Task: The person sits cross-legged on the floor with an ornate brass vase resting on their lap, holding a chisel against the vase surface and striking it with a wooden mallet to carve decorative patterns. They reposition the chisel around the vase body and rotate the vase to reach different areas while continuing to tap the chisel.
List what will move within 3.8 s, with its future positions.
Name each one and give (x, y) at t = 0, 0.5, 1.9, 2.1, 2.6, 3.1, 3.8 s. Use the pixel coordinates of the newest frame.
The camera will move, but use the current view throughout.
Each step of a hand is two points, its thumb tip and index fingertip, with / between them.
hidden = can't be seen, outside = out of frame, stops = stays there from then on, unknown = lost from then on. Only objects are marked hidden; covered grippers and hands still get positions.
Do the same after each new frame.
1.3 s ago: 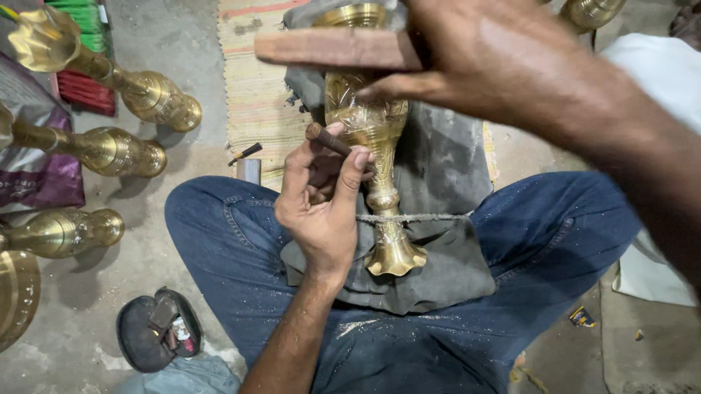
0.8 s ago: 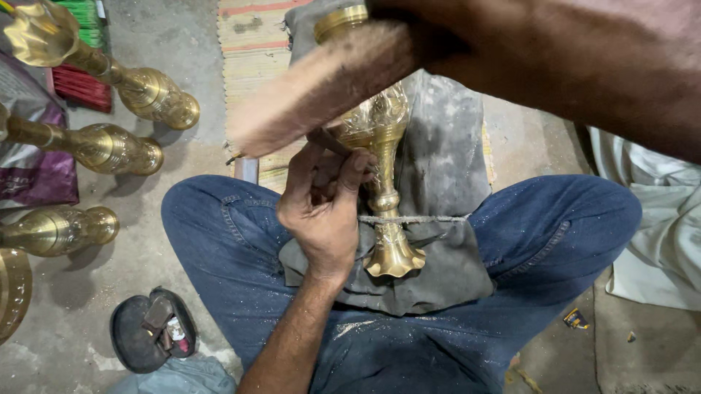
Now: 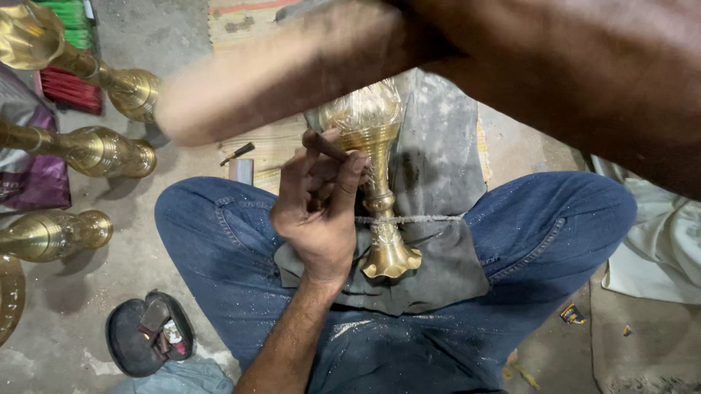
ornate engraved brass vase: (367, 136) (367, 136) (367, 136) (367, 136) (367, 136) (367, 136) (400, 162)
dark metal chisel: (331, 150) (338, 153) hidden hidden (347, 173) (288, 196) (381, 135)
flat wooden mallet: (318, 66) (368, 83) (382, 112) (378, 112) (327, 89) (378, 14) (399, 33)
left hand: (357, 163)/(329, 143) (360, 161)/(334, 142) (366, 167)/(338, 156) (367, 169)/(339, 156) (375, 173)/(345, 162) (318, 184)/(283, 185) (398, 154)/(392, 110)
right hand: (406, 70)/(375, 20) (405, 80)/(380, 29) (438, 90)/(416, 38) (443, 84)/(423, 40) (465, 75)/(455, 55) (414, 91)/(448, 21) (396, 88)/(434, 3)

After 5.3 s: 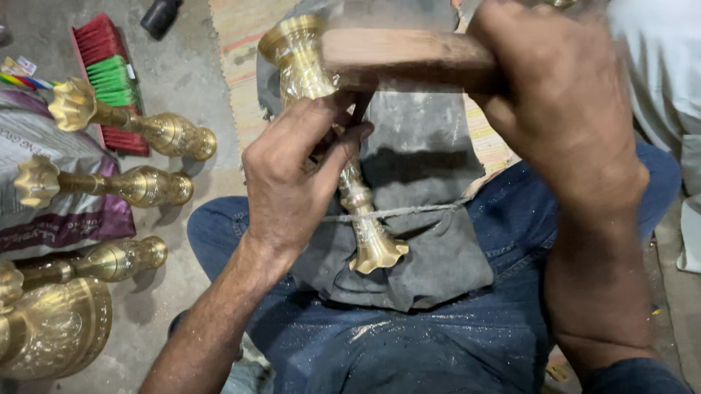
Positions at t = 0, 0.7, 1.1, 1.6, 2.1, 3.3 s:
flat wooden mallet: (422, 60) (419, 56) (421, 58) (428, 19) (473, 36) (422, 22)
left hand: (365, 132)/(349, 104) (365, 131)/(354, 93) (364, 131)/(348, 103) (364, 135)/(352, 94) stops
right hand: (486, 65)/(490, 43) (463, 66)/(478, 41) (475, 53)/(475, 49) (455, 66)/(472, 44) (432, 65)/(468, 41) (455, 67)/(476, 49)

